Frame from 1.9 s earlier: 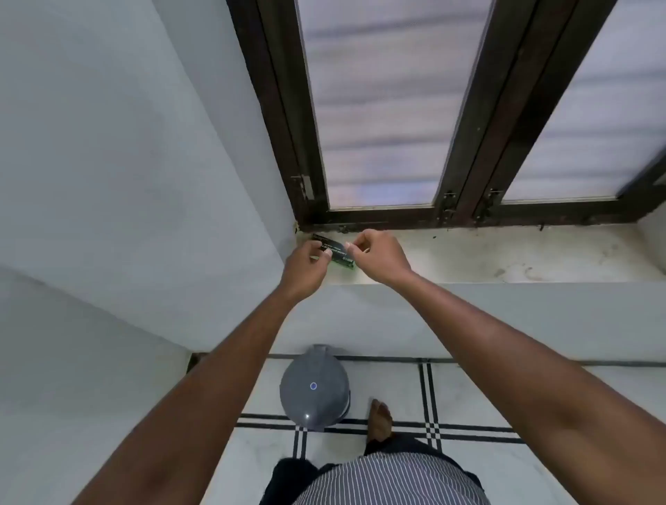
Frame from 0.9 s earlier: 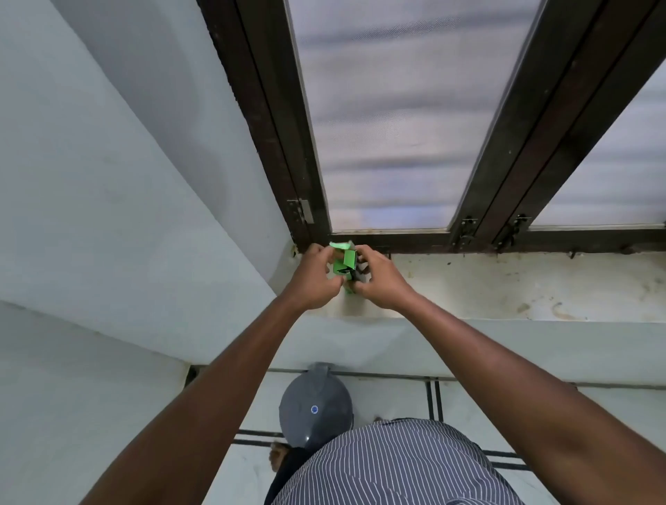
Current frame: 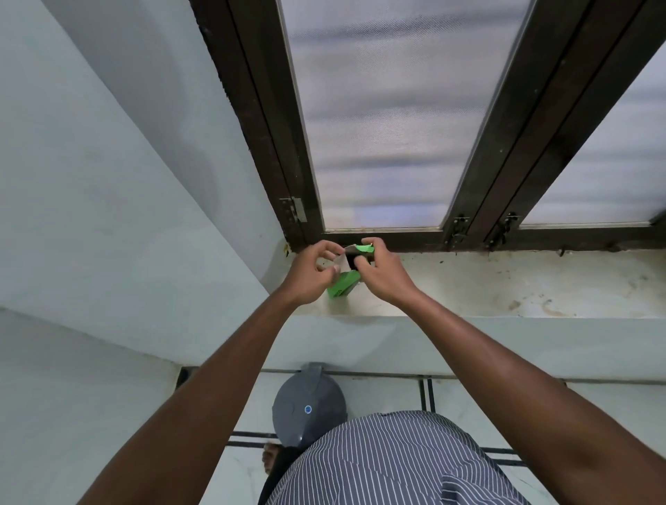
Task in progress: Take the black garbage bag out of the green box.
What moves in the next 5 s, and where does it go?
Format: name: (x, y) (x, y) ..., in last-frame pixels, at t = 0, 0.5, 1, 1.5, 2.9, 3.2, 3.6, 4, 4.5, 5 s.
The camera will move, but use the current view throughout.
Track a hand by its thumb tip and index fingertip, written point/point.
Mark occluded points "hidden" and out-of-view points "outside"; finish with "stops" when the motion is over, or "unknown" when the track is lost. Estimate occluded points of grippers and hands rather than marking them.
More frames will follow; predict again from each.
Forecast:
black garbage bag: hidden hidden hidden hidden (348, 253) (357, 260) (361, 269) (369, 253) (370, 275) (366, 278)
black garbage bag roll: hidden hidden (343, 265) (343, 266) (346, 251) (355, 258) (356, 270) (355, 266) (350, 276) (338, 272)
left hand: (337, 267)/(344, 254) (337, 268)/(342, 261) (341, 273)/(330, 269) (344, 267)/(340, 259) (334, 227)/(332, 233) (361, 242)/(357, 252) (351, 237)/(359, 250) (360, 251)/(366, 256) (361, 272)/(356, 252) (326, 265)/(343, 260)
right hand: (359, 258)/(363, 242) (363, 256)/(369, 247) (339, 286)/(345, 259) (338, 280)/(343, 255) (353, 245)/(347, 255) (360, 253)/(361, 260) (367, 254)/(368, 258) (383, 243)/(374, 253) (378, 238)/(388, 222) (348, 241)/(368, 261)

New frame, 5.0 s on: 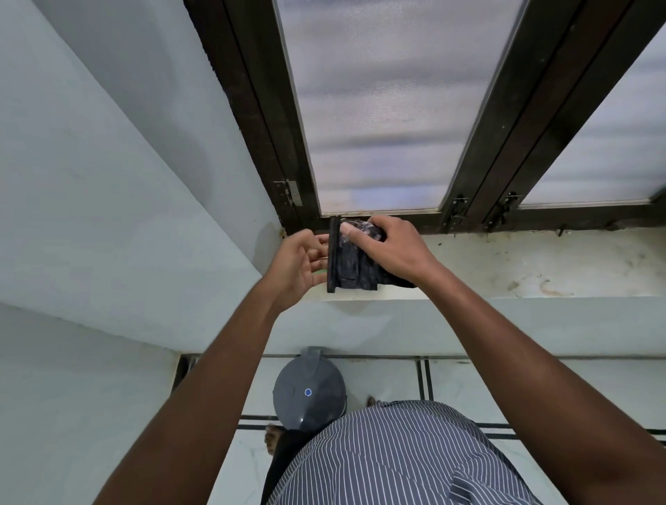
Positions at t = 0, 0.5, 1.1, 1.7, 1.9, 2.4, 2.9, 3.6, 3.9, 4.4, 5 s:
black garbage bag: (364, 260) (385, 254) (397, 232) (373, 261) (380, 270) (416, 263) (419, 259) (418, 252) (417, 251) (407, 241) (398, 245)
black garbage bag roll: (335, 255) (363, 254) (359, 238) (324, 249) (332, 251) (326, 238) (327, 232) (316, 219) (311, 215) (317, 220) (324, 239)
left hand: (323, 249)/(340, 243) (359, 244)/(354, 239) (345, 224)/(366, 247) (344, 243)/(342, 232) (354, 243)/(350, 232) (309, 227)/(318, 232) (310, 229)/(313, 228) (307, 223)/(298, 220) (289, 219)/(302, 220) (309, 227)/(308, 231) (324, 244)/(318, 239)
right hand: (345, 223)/(366, 244) (348, 206)/(358, 237) (372, 203)/(360, 207) (357, 216)/(368, 194) (342, 214)/(347, 230) (358, 217)/(375, 228) (364, 212)/(379, 225) (374, 209)/(396, 224) (385, 207)/(398, 219) (399, 206)/(407, 221) (402, 208)/(410, 208)

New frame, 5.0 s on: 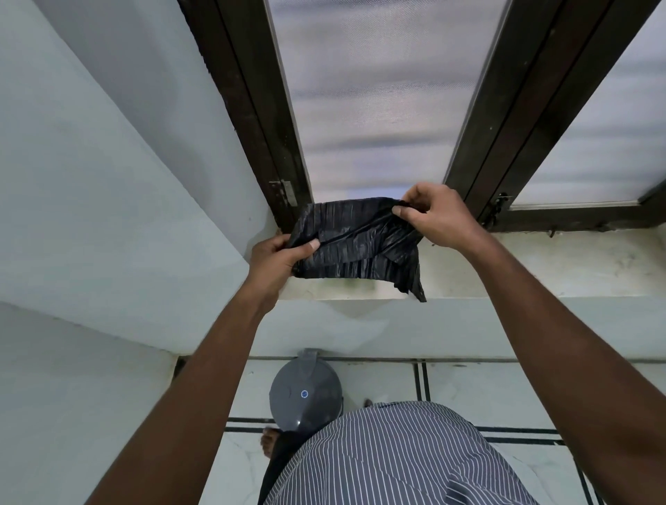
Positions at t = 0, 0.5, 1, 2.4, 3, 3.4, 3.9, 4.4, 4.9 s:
black garbage bag: (390, 245) (384, 237) (391, 248) (386, 274) (413, 273) (421, 272) (437, 271) (453, 264) (455, 260)
black garbage bag roll: (317, 239) (312, 237) (312, 243) (306, 255) (331, 258) (325, 282) (300, 271) (315, 263) (299, 267)
left hand: (317, 244)/(312, 239) (315, 234)/(309, 227) (287, 224)/(304, 232) (296, 224)/(313, 231) (307, 224)/(309, 238) (327, 222)/(313, 246) (323, 228)/(311, 233) (304, 225)/(314, 224) (308, 216)/(313, 216)
right hand: (394, 209)/(402, 210) (406, 207)/(401, 205) (385, 202)/(413, 225) (364, 219)/(377, 236) (367, 212)/(379, 229) (384, 214)/(391, 225) (401, 211)/(417, 226) (416, 203)/(428, 214) (420, 197)/(430, 213)

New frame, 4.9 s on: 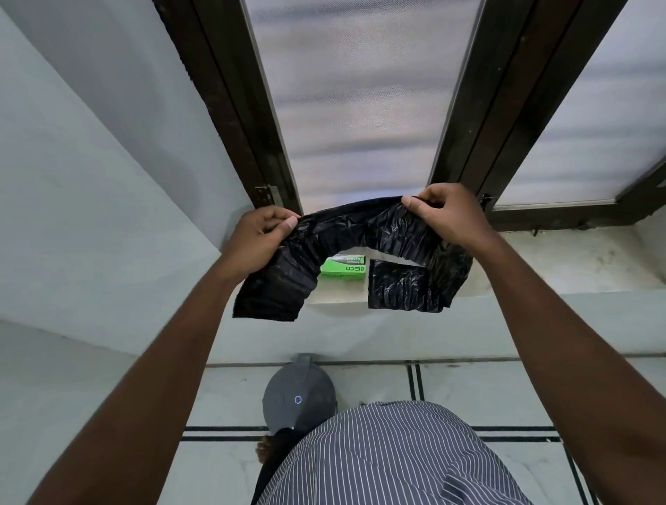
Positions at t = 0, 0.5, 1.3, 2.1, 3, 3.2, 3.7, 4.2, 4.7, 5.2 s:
black garbage bag: (439, 260) (396, 267) (378, 247) (388, 250) (377, 239) (370, 231) (362, 255) (332, 326) (384, 282) (364, 278)
black garbage bag roll: (286, 271) (370, 266) (306, 259) (372, 299) (342, 297) (344, 306) (341, 318) (343, 345) (324, 311) (311, 275)
left hand: (294, 220)/(299, 220) (363, 207)/(360, 189) (269, 217)/(276, 203) (305, 209)/(311, 217) (286, 214)/(289, 219) (287, 215)/(290, 223) (288, 237)/(294, 248) (312, 237)/(326, 245) (294, 262)/(279, 268) (312, 225)/(287, 239)
right hand: (404, 199)/(415, 214) (361, 206)/(364, 210) (394, 224)/(411, 237) (404, 229)/(421, 242) (431, 235)/(421, 229) (426, 204)/(427, 211) (449, 230)/(443, 230) (310, 235)/(321, 252) (373, 230)/(381, 250) (344, 205)/(367, 230)

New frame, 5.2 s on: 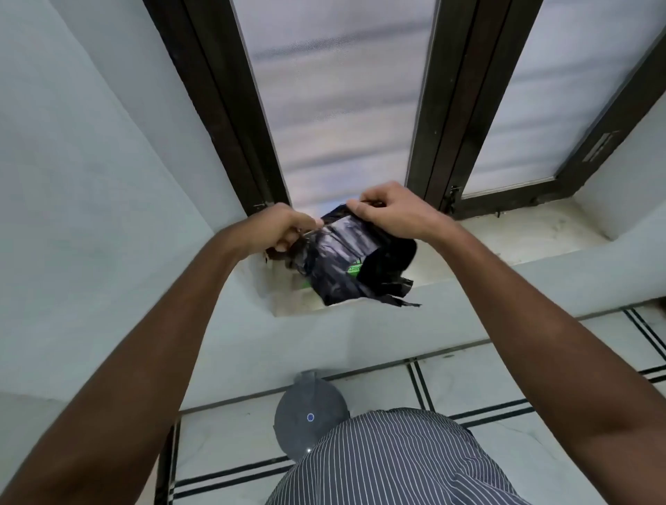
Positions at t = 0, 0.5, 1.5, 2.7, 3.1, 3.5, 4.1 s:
black garbage bag: (382, 258) (395, 248) (422, 240) (431, 260) (424, 261) (415, 290) (415, 290)
black garbage bag roll: (328, 271) (301, 284) (347, 251) (352, 217) (348, 200) (330, 187) (297, 190)
left hand: (324, 225)/(301, 242) (327, 197)/(323, 218) (346, 216)/(348, 212) (355, 181)/(356, 195) (343, 181)/(345, 183) (325, 166)/(332, 165) (287, 164)/(294, 157)
right hand: (347, 204)/(369, 224) (364, 196)/(374, 208) (393, 194)/(401, 211) (395, 188)/(400, 204) (408, 207)/(394, 187) (410, 216)/(429, 176) (327, 222)/(367, 190)

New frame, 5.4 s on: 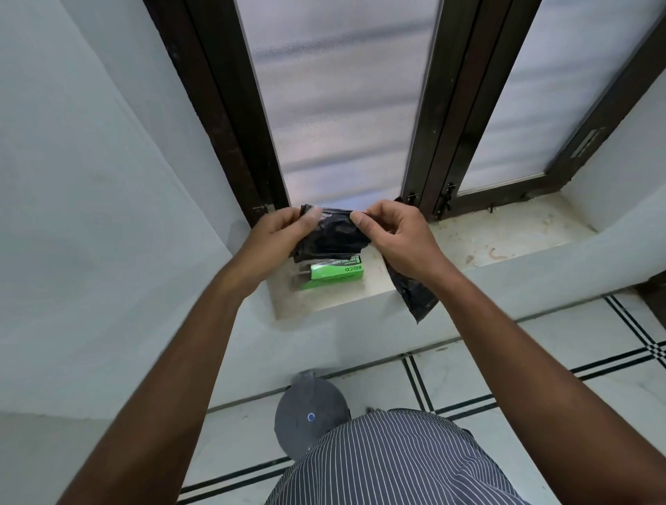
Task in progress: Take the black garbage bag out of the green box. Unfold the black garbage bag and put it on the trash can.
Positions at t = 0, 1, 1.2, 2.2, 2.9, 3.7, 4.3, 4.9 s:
green cardboard box: (335, 271) (335, 271) (335, 271) (335, 271) (327, 271) (327, 263) (322, 256) (326, 264)
black garbage bag roll: (331, 235) (350, 274) (347, 279) (326, 265) (299, 291) (312, 252) (307, 240) (320, 234)
left hand: (319, 217)/(315, 236) (314, 236)/(318, 229) (319, 249)/(323, 236) (305, 275)/(303, 248) (288, 284)/(304, 304) (312, 254)/(317, 259) (309, 244)/(313, 234) (311, 231)/(316, 235)
right hand: (356, 216)/(361, 229) (359, 242)/(354, 221) (361, 221)/(354, 230) (347, 253)/(343, 245) (329, 280)/(324, 257) (325, 267)/(318, 245) (315, 261)/(315, 238) (318, 258)/(326, 241)

